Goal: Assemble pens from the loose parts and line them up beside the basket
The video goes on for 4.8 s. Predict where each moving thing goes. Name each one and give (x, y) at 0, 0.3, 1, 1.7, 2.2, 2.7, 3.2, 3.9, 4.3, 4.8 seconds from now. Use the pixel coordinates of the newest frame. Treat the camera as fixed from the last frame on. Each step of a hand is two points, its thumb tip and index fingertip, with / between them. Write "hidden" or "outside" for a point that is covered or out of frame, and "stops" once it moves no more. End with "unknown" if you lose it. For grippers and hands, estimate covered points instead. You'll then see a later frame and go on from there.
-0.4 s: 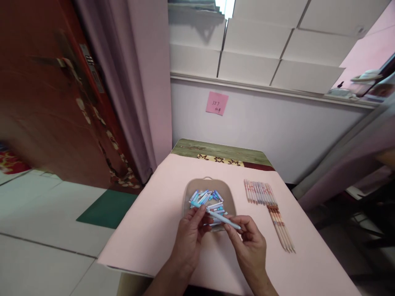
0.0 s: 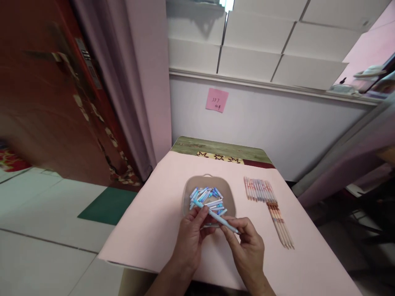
light blue pen: (217, 216) (215, 217) (209, 217) (206, 214) (204, 215) (205, 217) (205, 217) (201, 216) (201, 218) (207, 221)
left hand: (209, 208)/(209, 210) (210, 210)/(209, 208) (207, 214)/(208, 211) (209, 214)/(208, 210) (207, 216)/(207, 213) (206, 217)/(207, 213) (208, 219)/(210, 216) (204, 219)/(204, 214) (202, 217)/(202, 217) (210, 220)/(207, 220)
right hand: (225, 229)/(229, 226) (225, 227)/(227, 228) (224, 236)/(222, 230) (221, 231)/(219, 227) (220, 228)/(219, 224) (227, 226)/(223, 242) (222, 231)/(222, 241) (218, 232)/(216, 234) (211, 233)/(213, 225) (214, 235)/(212, 230)

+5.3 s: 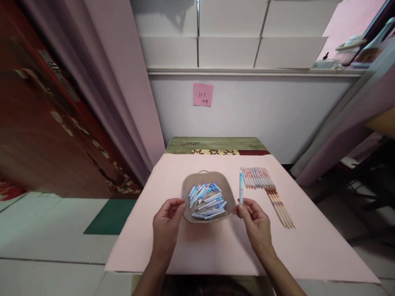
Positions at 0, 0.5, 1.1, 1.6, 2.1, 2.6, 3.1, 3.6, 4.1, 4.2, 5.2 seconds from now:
light blue pen: (241, 190) (241, 201) (234, 209) (217, 210) (211, 214) (211, 213) (270, 198) (268, 199) (270, 201) (270, 201) (273, 208)
small blue pen tip: hidden hidden (214, 178) (206, 187) (200, 194) (201, 197) hidden hidden hidden hidden hidden
left hand: (186, 205)/(183, 202) (209, 188)/(212, 189) (215, 177)/(213, 176) (207, 189)/(207, 184) (203, 196)/(201, 193) (207, 201)/(201, 192) (171, 208)/(168, 205) (171, 214)/(167, 212) (175, 215)/(170, 212) (176, 215)/(170, 212) (187, 198)/(185, 197)
right hand: (240, 206)/(240, 202) (244, 207)/(240, 206) (241, 214)/(236, 219) (226, 225)/(224, 232) (217, 233)/(217, 232) (219, 232)/(217, 232) (278, 211)/(278, 210) (276, 209)/(276, 212) (276, 209)/(278, 209) (275, 208)/(277, 208) (232, 196)/(229, 198)

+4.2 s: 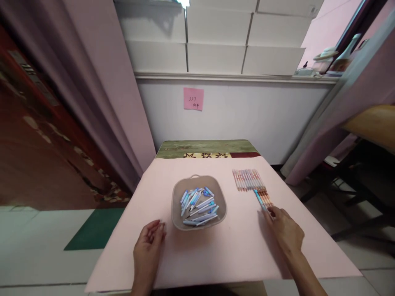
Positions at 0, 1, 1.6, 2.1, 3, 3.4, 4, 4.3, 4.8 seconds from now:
light blue pen: (262, 203) (264, 211) stops
short blue pen grip section: hidden hidden hidden hidden (165, 194) (163, 194) (156, 198) (160, 196) (168, 194)
left hand: (165, 224)/(160, 221) (177, 206)/(175, 204) (177, 210)/(174, 208) (189, 195)/(191, 196) (166, 193)/(165, 193) (166, 196)/(168, 190) (158, 196)/(157, 196) (161, 197)/(159, 190) (170, 193)/(169, 189)
right hand: (266, 211)/(268, 210) (223, 201)/(220, 203) (224, 202)/(222, 202) (218, 201)/(217, 205) (199, 193)/(197, 194) (189, 201)/(187, 202) (187, 207)/(185, 207) (188, 206)/(185, 207) (195, 190)/(195, 190)

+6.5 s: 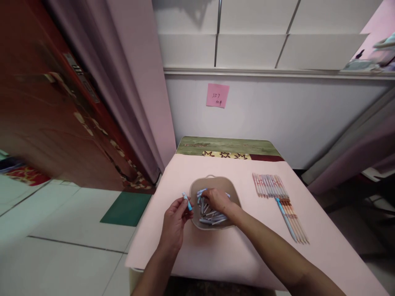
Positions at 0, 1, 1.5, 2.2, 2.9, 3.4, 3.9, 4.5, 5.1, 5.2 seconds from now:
short blue pen grip section: (188, 203) (186, 201) (198, 201) (213, 217) (222, 233) (231, 239) (226, 238) (207, 228) (195, 228) (195, 228)
tiny metal pen spring: hidden hidden hidden (232, 207) (239, 229) (239, 235) (236, 233) (241, 226) (231, 202) hidden
left hand: (189, 200)/(190, 200) (187, 200)/(186, 199) (202, 204)/(201, 198) (217, 222)/(211, 218) (225, 238)/(218, 230) (232, 246)/(232, 238) (229, 246)/(228, 239) (212, 233)/(208, 226) (200, 232)/(198, 224) (201, 232)/(198, 225)
right hand: (207, 198)/(204, 198) (205, 201)/(205, 201) (223, 201)/(223, 203) (237, 210)/(236, 207) (245, 230)/(241, 225) (244, 238)/(239, 236) (243, 237)/(236, 229) (248, 231)/(243, 225) (237, 205)/(233, 203) (235, 202)/(231, 202)

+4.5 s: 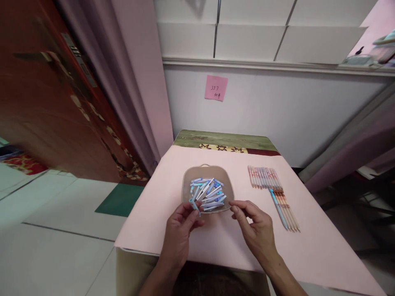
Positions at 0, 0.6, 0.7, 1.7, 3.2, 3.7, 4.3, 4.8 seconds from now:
short blue pen grip section: (194, 206) (183, 206) (183, 206) (185, 209) (178, 208) (181, 208) (182, 210) (186, 209)
tiny metal pen spring: (228, 206) (222, 187) hidden hidden hidden hidden hidden hidden
left hand: (199, 211)/(196, 206) (187, 209)/(186, 204) (187, 209)/(186, 204) (187, 208)/(187, 204) (181, 209)/(182, 205) (184, 209)/(184, 204) (186, 209)/(185, 205) (189, 210)/(188, 205)
right hand: (235, 209)/(230, 205) (228, 189)/(224, 188) (226, 187)/(223, 188) (218, 190)/(217, 189) (203, 184)/(202, 182) (198, 185)/(197, 186) (200, 193)/(199, 194) (219, 179)/(217, 178)

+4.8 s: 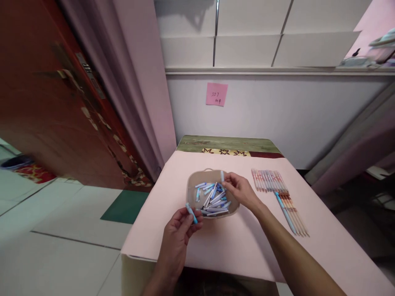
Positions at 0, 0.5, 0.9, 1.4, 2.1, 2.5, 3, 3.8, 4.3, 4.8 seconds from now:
short blue pen grip section: (192, 214) (198, 211) (195, 211) (175, 213) (181, 211) (186, 213) (185, 212) (197, 219) (208, 223) (208, 220)
pale blue pen barrel: (223, 178) (220, 197) (208, 210) (193, 208) (198, 206) (204, 209) (203, 209) (215, 216) (228, 216) (222, 204)
thin white pen refill: hidden hidden hidden (208, 199) (229, 191) (237, 206) (239, 207) (242, 203) hidden hidden
left hand: (195, 215)/(194, 210) (207, 211)/(206, 208) (209, 211)/(206, 209) (190, 213)/(187, 210) (196, 211)/(193, 207) (201, 212)/(198, 208) (200, 212)/(198, 209) (213, 223)/(211, 219) (224, 228)/(223, 224) (224, 222)/(224, 220)
right hand: (223, 182)/(222, 182) (223, 195)/(219, 193) (215, 210)/(215, 211) (215, 194)/(212, 195) (232, 193)/(227, 191) (234, 205)/(231, 204) (235, 207)/(232, 207) (242, 199)/(242, 193) (238, 200)/(234, 194) (223, 215)/(219, 216)

